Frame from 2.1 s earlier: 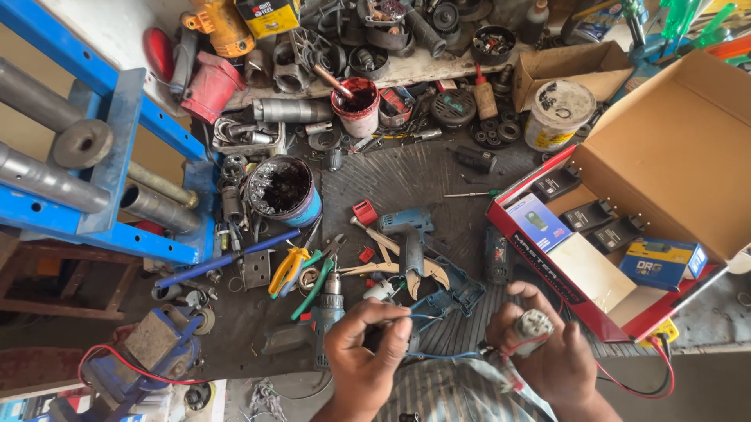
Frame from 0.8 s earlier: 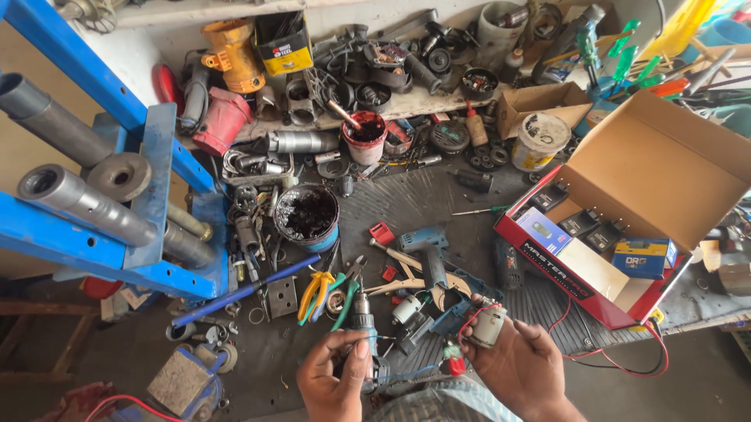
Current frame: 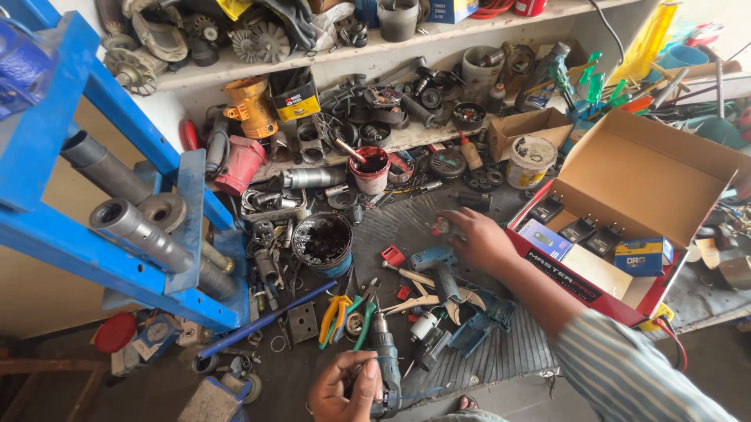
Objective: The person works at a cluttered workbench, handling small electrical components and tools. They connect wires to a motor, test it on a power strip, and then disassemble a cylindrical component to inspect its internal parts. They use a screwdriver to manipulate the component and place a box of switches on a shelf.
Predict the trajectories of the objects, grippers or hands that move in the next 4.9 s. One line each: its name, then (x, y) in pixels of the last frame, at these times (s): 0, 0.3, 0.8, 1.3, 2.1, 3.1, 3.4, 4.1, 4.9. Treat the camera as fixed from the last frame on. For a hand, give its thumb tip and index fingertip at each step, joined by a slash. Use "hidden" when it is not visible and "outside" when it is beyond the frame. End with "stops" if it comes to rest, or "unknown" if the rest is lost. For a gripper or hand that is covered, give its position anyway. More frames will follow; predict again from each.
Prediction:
black cylindrical motor with blue wires: (354, 388) (369, 411) (466, 374) (553, 333) (628, 312) outside outside outside outside
left hand: (374, 365)/(374, 360) (367, 381)/(368, 372) (453, 353)/(432, 308) (552, 329)/(546, 315) (611, 260)/(612, 270) (725, 337)/(711, 315) outside outside outside
right hand: (449, 242)/(439, 210) (458, 243)/(439, 223) (484, 396)/(463, 344) (544, 358)/(531, 319) (623, 329)/(606, 292) outside outside outside outside

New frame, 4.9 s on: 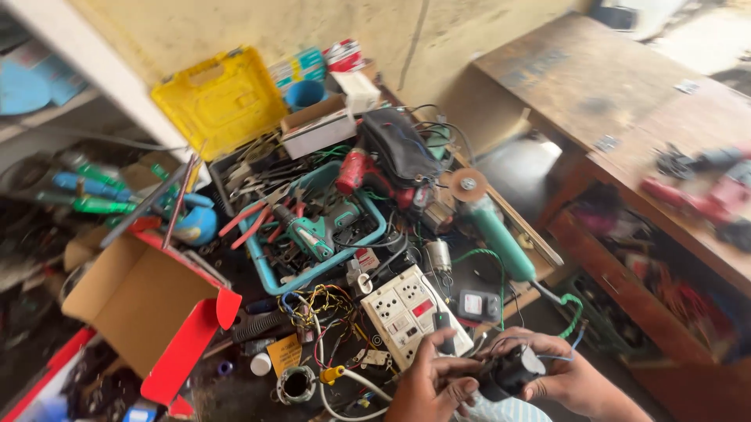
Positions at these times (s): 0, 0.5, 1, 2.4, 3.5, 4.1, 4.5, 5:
black cylindrical motor with blue wires: (509, 370) (519, 256) (523, 251) (485, 236) (518, 244) (527, 239) stops
black power adapter with thin cable: (444, 329) (444, 329) (444, 329) (477, 317) (483, 313) stops
left hand: (470, 376)/(451, 336) (457, 256)/(449, 245) (454, 258)/(450, 256) (592, 361)/(586, 381) (552, 242)/(542, 235) (538, 244)/(528, 244) (543, 244)/(532, 240) (541, 249)/(533, 248)
right hand: (523, 392)/(495, 352) (537, 262)/(523, 239) (544, 245)/(523, 234) (503, 220)/(486, 228) (539, 249)/(524, 226) (541, 248)/(532, 224) stops

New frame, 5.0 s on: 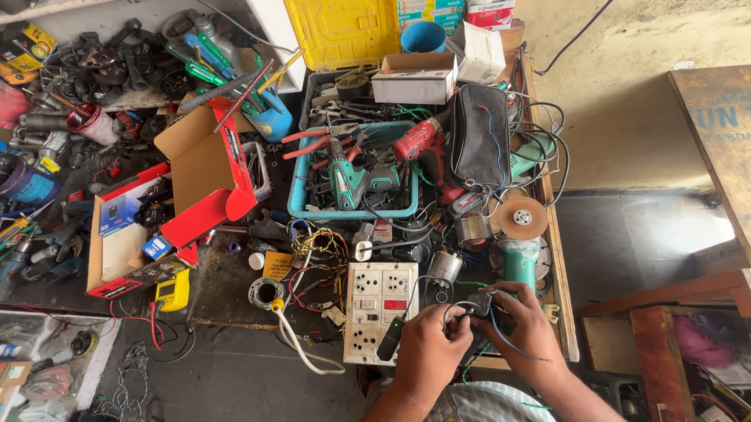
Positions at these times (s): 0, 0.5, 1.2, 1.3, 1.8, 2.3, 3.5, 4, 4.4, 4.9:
black cylindrical motor with blue wires: (482, 306) (473, 318) (471, 316) (471, 316) (471, 316) (471, 316) (475, 313) (475, 312) (474, 316) (477, 327)
left hand: (467, 323)/(462, 316) (465, 337)/(453, 315) (403, 406)/(390, 399) (392, 418)/(381, 408) outside outside/(370, 420) (404, 400)/(403, 392) (403, 400)/(403, 391) (413, 406)/(411, 399) (471, 358)/(456, 338)
right hand: (480, 322)/(484, 292) (504, 322)/(500, 301) (558, 312)/(558, 295) (548, 315)/(546, 295) (477, 333)/(486, 303) (467, 332)/(452, 293) (488, 346)/(462, 326) (492, 344)/(461, 322) (486, 345)/(456, 320) (474, 345)/(474, 310)

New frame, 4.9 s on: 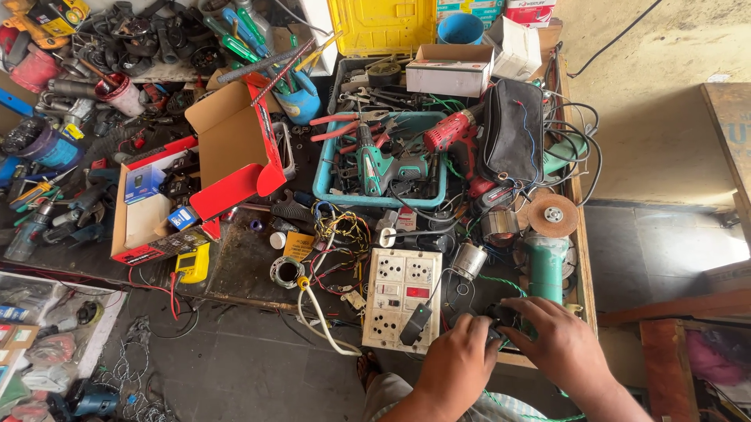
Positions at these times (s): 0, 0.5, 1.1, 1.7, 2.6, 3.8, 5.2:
small blue and yellow carton: (182, 218) (182, 218) (182, 218) (182, 218) (182, 218) (124, 220) (39, 270)
left hand: (499, 344)/(485, 324) (495, 329)/(491, 328) (485, 323)/(486, 306) (483, 324)/(487, 309) (392, 388)/(392, 375) (26, 344)/outside outside
right hand: (503, 331)/(505, 297) (513, 328)/(511, 307) (509, 324)/(513, 301) (508, 323)/(514, 300) (466, 336)/(470, 317) (73, 243)/(58, 220) (13, 253)/(28, 249)

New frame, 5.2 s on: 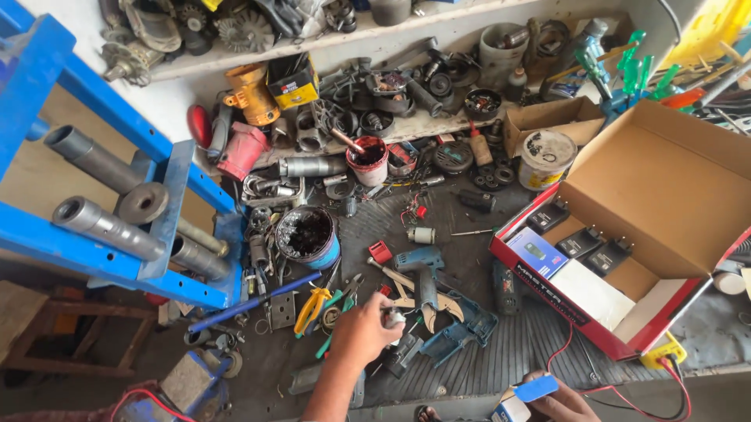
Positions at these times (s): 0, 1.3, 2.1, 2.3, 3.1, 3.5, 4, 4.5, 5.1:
small blue and yellow carton: (524, 400) (515, 335) stops
silver motor with white leads: (393, 318) (474, 391) (519, 397) (519, 404) (545, 416) (522, 410) (522, 419) (529, 408) (538, 400)
left hand: (400, 327)/(387, 307) (482, 416)/(465, 369) (485, 383)/(481, 383) (484, 377)/(480, 377) (437, 320)/(439, 320) (468, 358)/(478, 324) (492, 386)/(492, 387) (486, 369)/(488, 371) (501, 387)/(498, 385)
right hand: (529, 382)/(513, 372) (513, 406)/(503, 356) (505, 418)/(501, 377) (499, 420)/(503, 377) outside/(520, 385) outside/(500, 379) outside/(497, 390) outside/(504, 383) (513, 414)/(515, 373)

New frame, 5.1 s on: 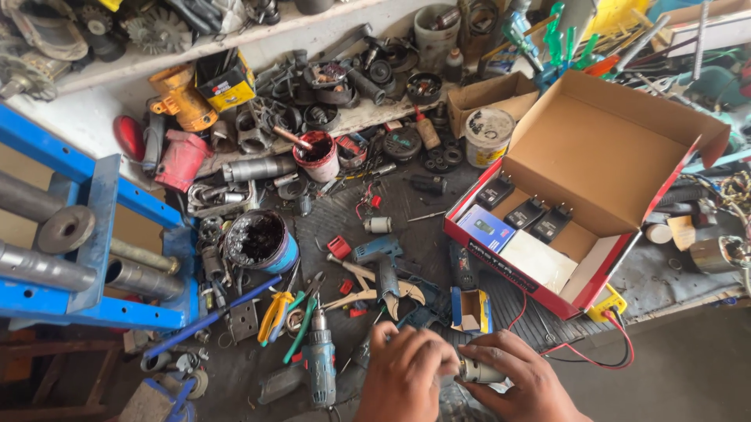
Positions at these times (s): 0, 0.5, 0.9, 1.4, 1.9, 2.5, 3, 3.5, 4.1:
small blue and yellow carton: (471, 309) (471, 309) (471, 309) (471, 309) (491, 314) (521, 308) (583, 309) (658, 280) (673, 271)
silver motor with white leads: (480, 370) (478, 380) (469, 375) (451, 368) (467, 327) (529, 327) (611, 300) hidden hidden
left hand: (449, 363)/(445, 361) (434, 366)/(433, 366) (368, 371)/(371, 363) (452, 393)/(447, 328) (480, 344)/(467, 315) (557, 354)/(517, 318) (609, 298)/(596, 258) (699, 288)/(662, 245) (737, 281)/(715, 236)
right hand: (467, 385)/(465, 347) (460, 399)/(460, 358) (453, 401)/(449, 357) (448, 393)/(449, 362) (482, 345)/(470, 297) (527, 349)/(544, 294) (571, 338)/(627, 273) (652, 305)/(683, 263) (674, 294)/(719, 239)

